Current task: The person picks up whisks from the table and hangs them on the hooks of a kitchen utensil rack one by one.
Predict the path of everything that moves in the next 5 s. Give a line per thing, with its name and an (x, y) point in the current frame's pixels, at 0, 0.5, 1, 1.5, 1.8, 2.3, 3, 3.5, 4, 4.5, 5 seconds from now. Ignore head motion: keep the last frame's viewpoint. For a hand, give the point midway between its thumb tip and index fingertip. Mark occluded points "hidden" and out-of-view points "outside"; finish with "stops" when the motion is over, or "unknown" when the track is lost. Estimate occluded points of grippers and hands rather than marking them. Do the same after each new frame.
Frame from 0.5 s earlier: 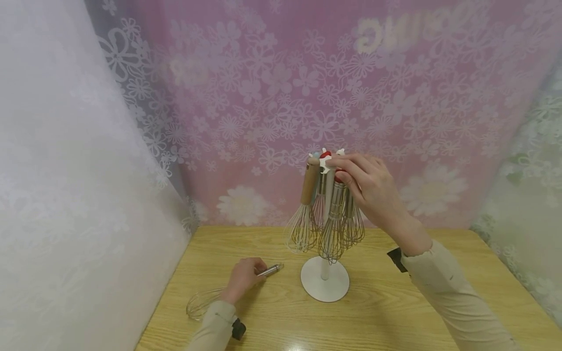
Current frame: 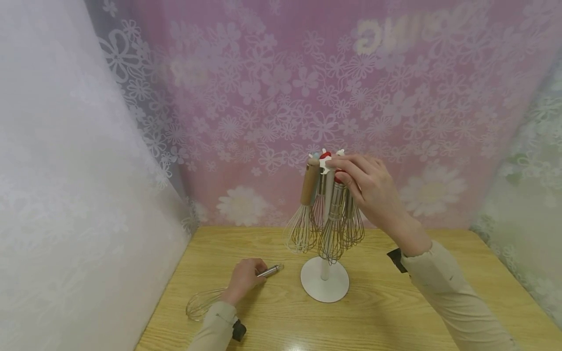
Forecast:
steel-handled wire whisk: (235, 288) (233, 279) (229, 274) (233, 266) (238, 260) (250, 250) (268, 240) (279, 235) (289, 227) (295, 219) (301, 216)
left hand: (272, 274) (268, 264) (262, 255) (259, 243) (260, 238) (266, 230) (283, 219) (293, 215) (302, 207) (310, 197) (315, 196)

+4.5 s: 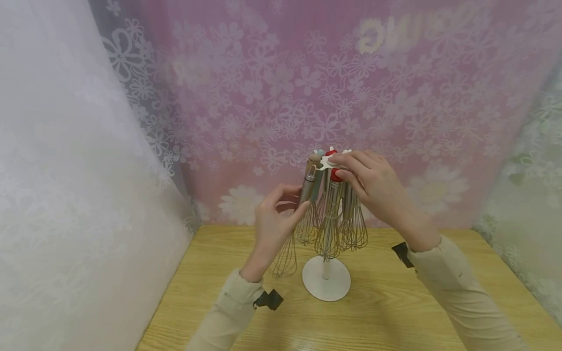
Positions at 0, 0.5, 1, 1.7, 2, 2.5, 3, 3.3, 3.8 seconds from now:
steel-handled wire whisk: (298, 218) (304, 215) (307, 218) (314, 217) stops
left hand: (312, 196) (318, 195) (320, 198) (325, 197) (325, 197) (324, 197) (321, 199) (317, 199) (295, 200)
right hand: (339, 168) (339, 168) (339, 168) (338, 167) (337, 167) (334, 164) (335, 164) (343, 160) (365, 162)

